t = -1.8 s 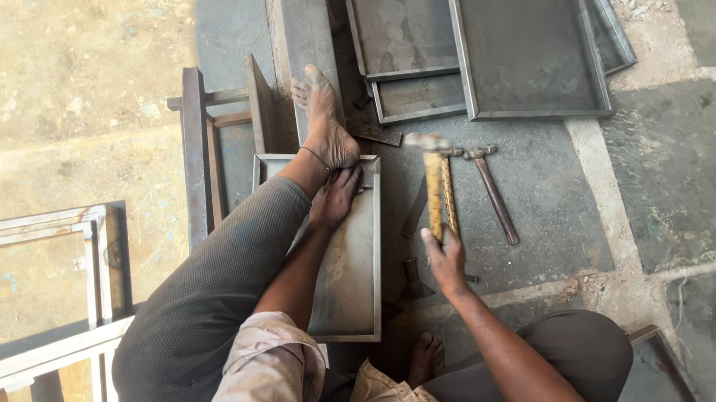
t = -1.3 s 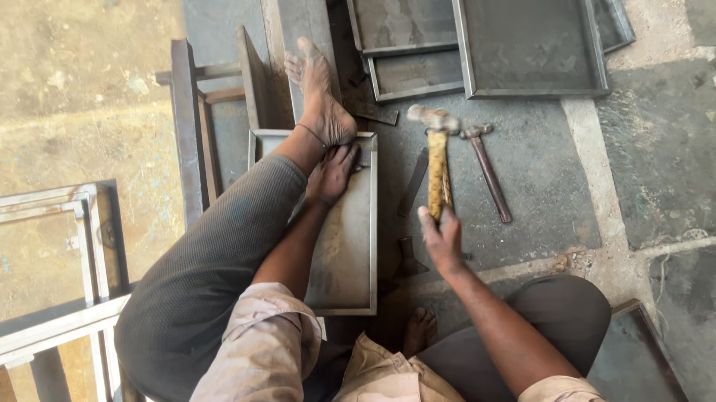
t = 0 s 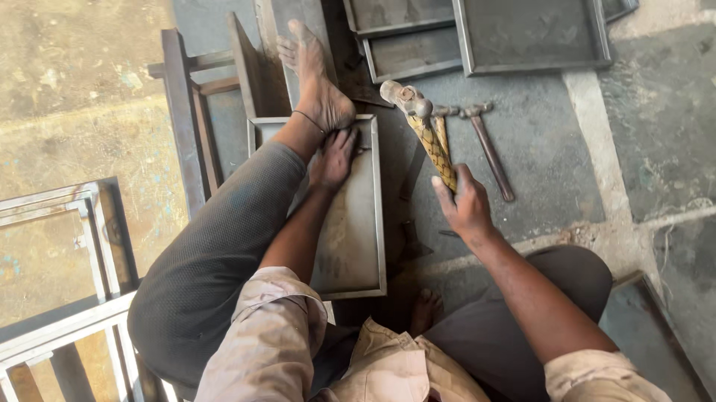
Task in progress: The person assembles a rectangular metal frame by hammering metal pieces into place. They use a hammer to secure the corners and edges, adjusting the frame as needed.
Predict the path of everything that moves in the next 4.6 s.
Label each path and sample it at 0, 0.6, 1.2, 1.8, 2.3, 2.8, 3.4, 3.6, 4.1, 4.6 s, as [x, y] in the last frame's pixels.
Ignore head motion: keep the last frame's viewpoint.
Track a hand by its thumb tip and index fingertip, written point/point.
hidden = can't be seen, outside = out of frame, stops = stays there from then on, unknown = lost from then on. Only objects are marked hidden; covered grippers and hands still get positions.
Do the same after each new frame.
small rectangular sheet-metal tray: [320, 208] [319, 227] [319, 210] [320, 225] [320, 212] [322, 242] [320, 231] [321, 219] [340, 214] [359, 205]
small yellow-handled ball-peen hammer: [431, 143] [398, 163] [399, 154] [412, 157] [416, 155] [395, 180] [398, 178] [429, 175] [406, 185] [416, 179]
short dark rectangular metal block: [362, 138] [357, 156] [359, 137] [348, 150] [352, 139] [343, 166] [341, 152] [343, 141] [363, 137] [350, 148]
left hand: [347, 163]/[353, 147] [345, 161]/[351, 144] [345, 161]/[350, 145] [349, 165]/[328, 145] [343, 162]/[325, 146] [349, 171]/[329, 152] [352, 169]/[328, 149] [353, 168]/[330, 149] [344, 157]/[322, 148] [370, 174]/[344, 173]
right hand: [431, 190]/[445, 183] [417, 200]/[433, 194] [420, 199]/[436, 193] [427, 201]/[439, 200] [421, 202]/[434, 197] [417, 213]/[432, 213] [417, 203]/[426, 211] [427, 195]/[423, 208] [421, 199]/[419, 214] [488, 198]/[489, 187]

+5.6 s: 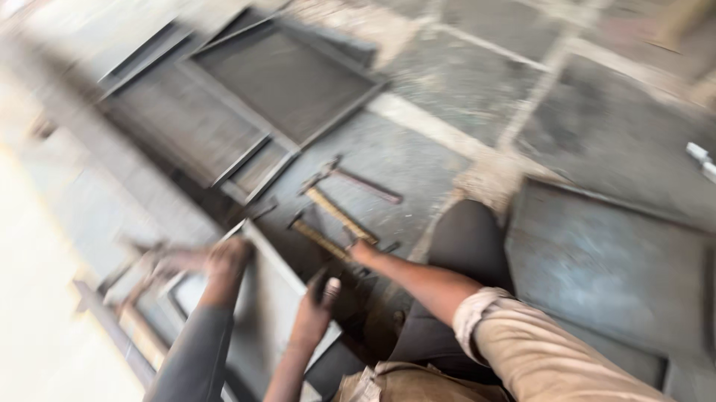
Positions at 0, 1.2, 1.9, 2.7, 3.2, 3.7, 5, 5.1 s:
small rectangular sheet-metal tray: [252, 313] [216, 337] [199, 343] [200, 336] [217, 343] [207, 339] [194, 365] [186, 352]
short dark rectangular metal block: [319, 285] [330, 236] stops
left hand: [333, 288]/[320, 272] [313, 342]/[294, 349] [293, 343]/[283, 349] outside [249, 317]/[239, 319] [254, 400]/outside outside outside
right hand: [340, 246]/[352, 245] [286, 332]/[285, 306] [279, 329]/[269, 304] [301, 318]/[290, 295] [300, 318]/[292, 292] [293, 317]/[285, 288] [276, 334]/[265, 306] [273, 336]/[263, 306]

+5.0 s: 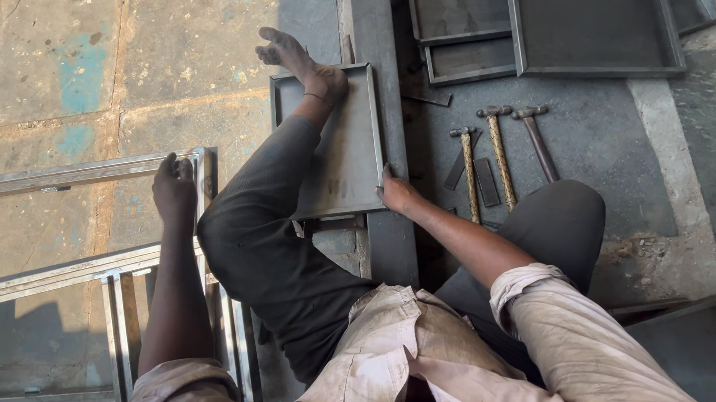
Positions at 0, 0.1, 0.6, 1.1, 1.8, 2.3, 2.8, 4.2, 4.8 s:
small rectangular sheet-metal tray: [328, 142] [332, 129] [327, 82] stops
large yellow-handled ball-peen hammer: [501, 159] [501, 159] [501, 159] [501, 159] [501, 159] [501, 159] [501, 159] [498, 122] [540, 54]
flat grey metal strip: [427, 97] [427, 97] [427, 97] [427, 97] [414, 91] [373, 122] [393, 140] stops
wide-bladed dark metal chisel: hidden hidden hidden hidden hidden hidden [456, 185] [403, 131] [380, 138]
left hand: [195, 157]/[183, 150] [216, 128]/[205, 117] [366, 133]/[364, 109] [361, 149]/[359, 125] [360, 144]/[364, 120] [356, 145]/[361, 121] [357, 139]/[361, 118] [401, 118]/[398, 120] [382, 136]/[371, 133]
right hand: [381, 184]/[394, 157] [378, 182]/[392, 156] [458, 122]/[462, 122] [424, 111]/[428, 98] [414, 99]/[423, 95] [391, 162]/[407, 150] [450, 171]/[459, 171] [474, 135]/[501, 125] [481, 102]/[484, 108]

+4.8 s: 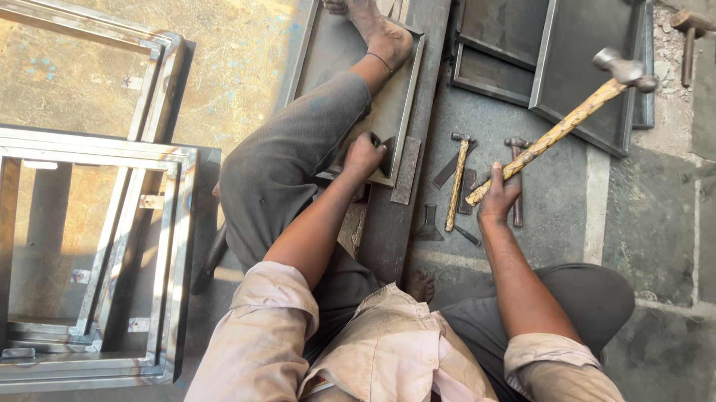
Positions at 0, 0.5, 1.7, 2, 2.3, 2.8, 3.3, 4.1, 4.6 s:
large yellow-handled ball-peen hammer: [554, 134] [491, 177] [459, 130] [477, 189] [501, 148] [569, 201] [469, 192] [501, 4] outside
wide-bladed dark metal chisel: [380, 145] [398, 158] [395, 161] [406, 155] [405, 157] [397, 168] [437, 5] [424, 46] [423, 59]
left hand: [384, 145]/[372, 134] [406, 123]/[403, 145] [405, 126]/[408, 153] [419, 136]/[416, 159] [413, 172]/[408, 164] [402, 174]/[395, 162] [425, 26]/[419, 15] [429, 74]/[422, 69] [432, 72]/[426, 68]
right hand: [497, 162]/[495, 168] [490, 239]/[505, 225] [486, 213]/[503, 190] [491, 230]/[506, 215] [503, 224]/[513, 218] [511, 252]/[502, 247] [443, 224]/[444, 224] [501, 68]/[528, 12] outside

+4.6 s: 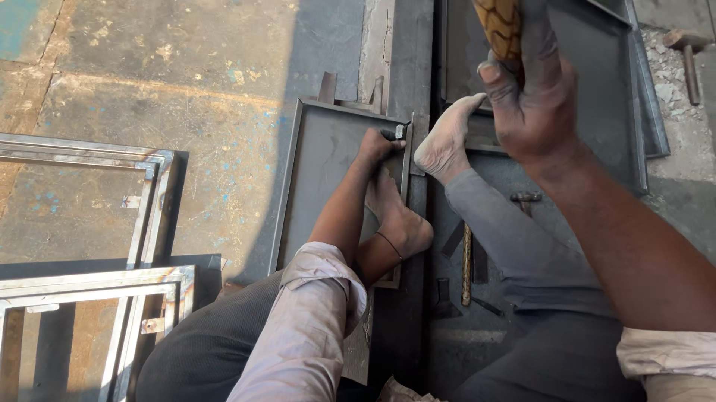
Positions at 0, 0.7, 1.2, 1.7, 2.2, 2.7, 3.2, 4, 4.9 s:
small rectangular sheet-metal tray: [341, 192] [341, 192] [341, 192] [341, 192] [341, 192] [341, 192] [316, 128] [320, 114] [326, 140]
large yellow-handled ball-peen hammer: [501, 31] [450, 245] [428, 220] [408, 197] [406, 222] stops
wide-bladed dark metal chisel: [395, 133] [388, 122] [415, 157] [448, 199] [489, 252] [531, 251] [452, 228] [438, 231] [442, 255]
left hand: [406, 142]/[399, 139] [395, 127]/[388, 123] unknown
right hand: [480, 89]/[517, 40] [469, 288]/[472, 279] unknown

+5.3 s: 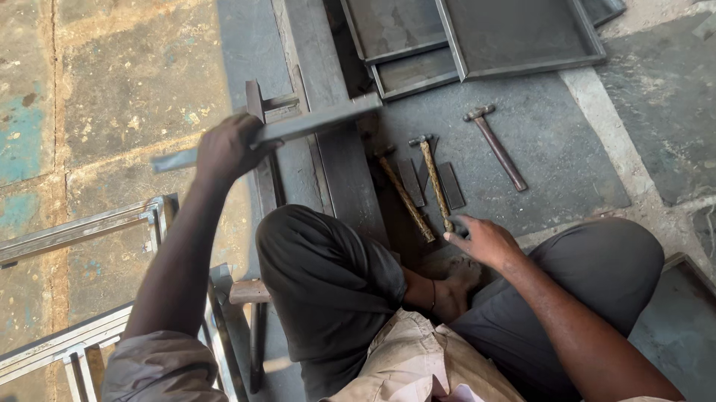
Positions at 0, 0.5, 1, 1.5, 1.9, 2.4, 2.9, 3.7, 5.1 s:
small rectangular sheet-metal tray: [268, 132] [283, 179] [290, 168] [303, 172] [301, 170] [301, 171] [302, 163] [307, 158] [304, 165]
large yellow-handled ball-peen hammer: [404, 195] [404, 195] [405, 184] [428, 166] [404, 146] [428, 149] [415, 162] [453, 166] [439, 250]
wide-bladed dark metal chisel: [458, 229] [426, 217] hidden hidden hidden hidden hidden hidden hidden
left hand: [280, 145]/[257, 135] [310, 154]/[293, 117] [330, 122]/[306, 82] [333, 120]/[303, 82] [330, 115]/[297, 77] [330, 114]/[299, 77] [336, 106]/[306, 72] [337, 97]/[306, 67] [334, 96]/[302, 66]
right hand: [444, 237]/[452, 215] [417, 223]/[430, 212] [421, 211]/[424, 199] [427, 171]/[428, 183] [411, 143]/[412, 158] [419, 152]/[417, 166] [423, 161]/[424, 175] [441, 175]/[438, 189] [450, 238]/[448, 254]

